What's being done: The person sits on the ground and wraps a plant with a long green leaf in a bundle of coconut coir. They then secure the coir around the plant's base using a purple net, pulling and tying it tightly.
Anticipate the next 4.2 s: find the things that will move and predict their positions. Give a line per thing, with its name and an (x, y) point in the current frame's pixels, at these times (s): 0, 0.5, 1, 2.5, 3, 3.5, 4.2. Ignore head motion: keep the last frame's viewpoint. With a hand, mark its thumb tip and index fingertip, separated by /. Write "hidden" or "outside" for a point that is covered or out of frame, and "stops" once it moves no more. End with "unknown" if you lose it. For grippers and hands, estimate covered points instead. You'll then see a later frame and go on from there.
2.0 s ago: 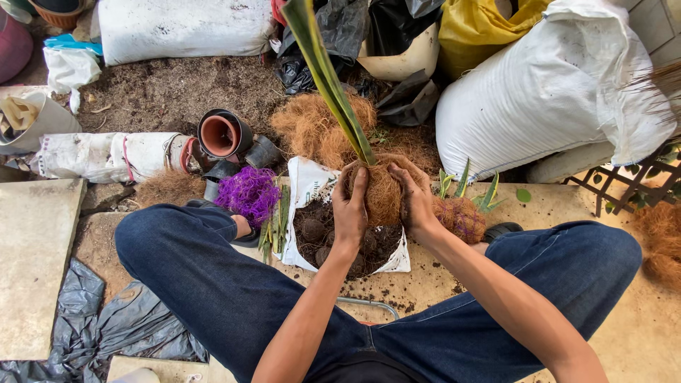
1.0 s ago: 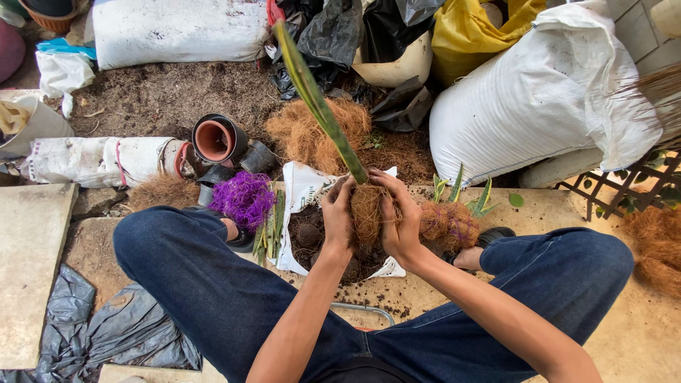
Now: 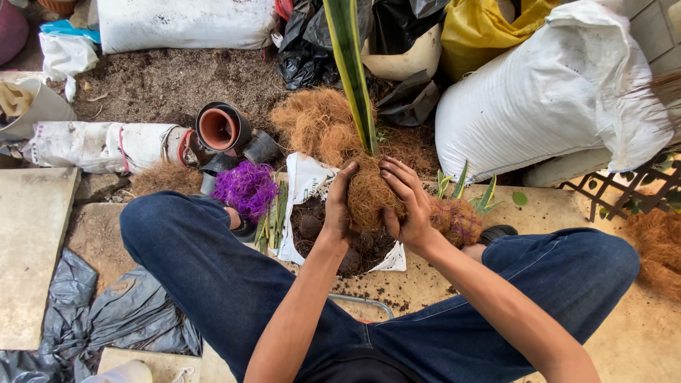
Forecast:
long-leafed plant in coir ball: (371, 194) (351, 188) (373, 205) (401, 166) (382, 185) (364, 190) (351, 184)
left hand: (349, 166)/(367, 165) (325, 164)/(343, 156) (349, 188)/(355, 168) (347, 164)/(355, 161) (344, 160)/(375, 154) (329, 170)/(370, 164) (322, 161)/(348, 155)
right hand: (383, 203)/(385, 175) (361, 212)/(361, 199) (426, 134)/(394, 137) (455, 156)/(426, 147) (426, 165)/(404, 156) (401, 168)/(388, 162) (437, 156)/(402, 153)

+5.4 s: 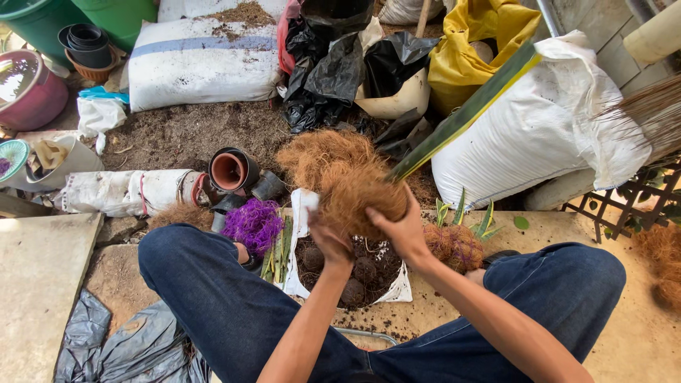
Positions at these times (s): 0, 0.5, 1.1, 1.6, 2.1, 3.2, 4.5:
long-leafed plant in coir ball: (367, 198) (373, 212) (379, 220) (359, 217) (383, 225) (374, 231) (388, 213)
left hand: (297, 220)/(322, 184) (344, 193)/(361, 175) (347, 203)/(368, 189) (329, 211)/(333, 201) (358, 205)/(361, 187) (351, 203)/(366, 192) (318, 221)/(325, 182)
right hand: (368, 216)/(387, 182) (368, 229)/(384, 190) (403, 220)/(403, 180) (419, 195)/(404, 175) (411, 206)/(389, 199) (390, 209)/(392, 206) (419, 186)/(402, 192)

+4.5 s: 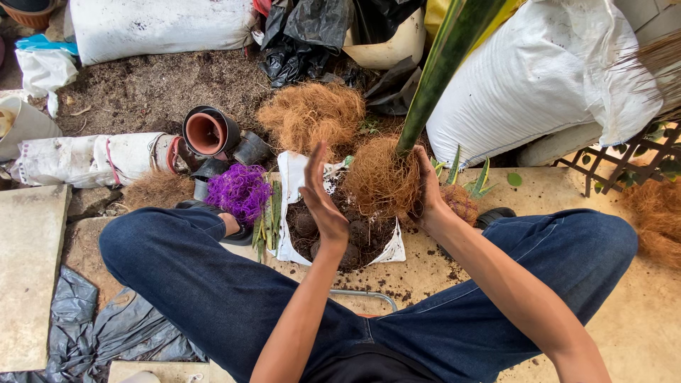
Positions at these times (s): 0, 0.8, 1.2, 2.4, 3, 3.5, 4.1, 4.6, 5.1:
long-leafed plant in coir ball: (384, 177) (394, 162) (399, 163) (388, 172) (362, 179) (376, 182) (366, 180) (347, 186) (354, 191)
left hand: (314, 191)/(318, 146) (390, 197)/(379, 184) (379, 189)/(369, 180) (300, 150)/(328, 142) (381, 181)/(344, 163) (368, 184)/(351, 160) (341, 174)/(327, 163) (323, 164)/(341, 165) (330, 176)/(337, 182)
right hand: (419, 146)/(398, 153) (433, 149)/(412, 144) (443, 157)/(429, 145) (427, 142)/(393, 152) (396, 171)/(395, 160) (411, 157)/(411, 147) (376, 175)/(385, 147) (357, 175)/(358, 157) (354, 179)/(363, 171)

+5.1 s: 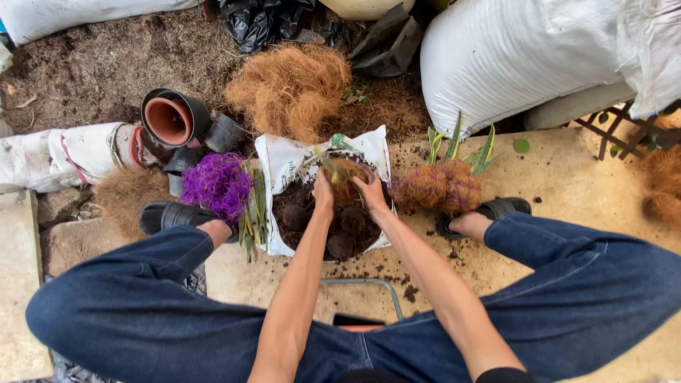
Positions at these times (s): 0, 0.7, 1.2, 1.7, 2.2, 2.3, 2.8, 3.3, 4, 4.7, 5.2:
left hand: (317, 162)/(326, 166) (340, 174)/(331, 167) (338, 178)/(321, 174) (326, 184)/(324, 181) (296, 183)/(288, 179) (284, 186)/(262, 181) (260, 192)/(236, 193) (257, 166)/(258, 162) (275, 175)/(243, 164) (253, 182)/(216, 198) (250, 177)/(221, 185)
right hand: (344, 165)/(353, 152) (339, 190)/(343, 167) (346, 187)/(349, 174) (371, 184)/(372, 179) (392, 133)/(397, 130) (388, 118)/(385, 126) (318, 144)/(322, 131) (282, 185)/(263, 150) (268, 157)/(267, 155) (265, 174)/(261, 155) (270, 149)/(267, 149)

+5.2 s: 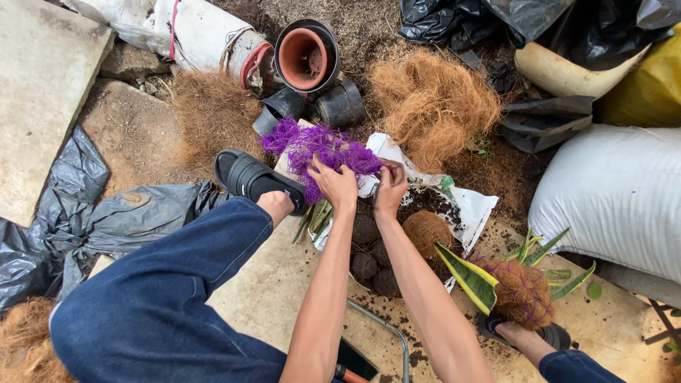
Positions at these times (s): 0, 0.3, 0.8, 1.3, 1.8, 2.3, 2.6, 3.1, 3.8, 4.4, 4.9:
small bundle of purple netting: (361, 160) (381, 148) (403, 142) (479, 177) (483, 255) (488, 248) (491, 250) (478, 223) (484, 226) (472, 211) (487, 224)
large tangle of purple netting: (311, 152) (313, 158) (326, 193) stops
left hand: (342, 163)/(308, 151) (338, 167)/(311, 167) (389, 133)/(390, 140) (476, 144)/(475, 144) (502, 246)/(472, 225) (502, 265)/(493, 216) (496, 258)/(502, 225) (477, 230)/(461, 211) (495, 265)/(476, 195) (489, 233)/(459, 181) (503, 262)/(484, 193)
right hand: (383, 155)/(381, 153) (405, 150)/(405, 147) (433, 143)/(429, 135) (502, 202)/(503, 176) (484, 298)/(539, 261) (485, 278)/(482, 257) (496, 271)/(487, 256) (525, 269)/(521, 252) (502, 273)/(514, 241) (543, 262)/(540, 239) (496, 264)/(499, 241)

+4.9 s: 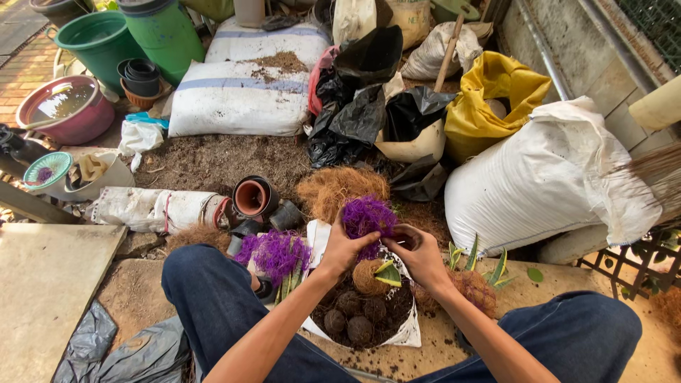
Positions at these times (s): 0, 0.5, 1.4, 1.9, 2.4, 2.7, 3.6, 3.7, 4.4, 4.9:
small bundle of purple netting: (367, 221) (352, 215) (347, 214) (325, 210) (308, 203) (343, 229) (324, 221) (326, 221) (310, 207) (353, 239)
left hand: (380, 235)/(360, 208) (349, 209)/(344, 203) (346, 206)/(339, 201) (321, 193)/(326, 194) (289, 178)/(311, 176) (338, 206)/(351, 211) (331, 201)/(325, 207) (335, 204)/(337, 205) (320, 194)/(324, 195) (371, 240)/(377, 233)
right hand: (386, 243)/(386, 232) (405, 225)/(402, 222) (436, 206)/(428, 214) (424, 221)/(417, 199) (412, 224)/(412, 205) (389, 245)/(396, 213) (410, 224)/(411, 216) (425, 217)/(425, 207) (447, 216)/(443, 193) (424, 233)/(422, 205)

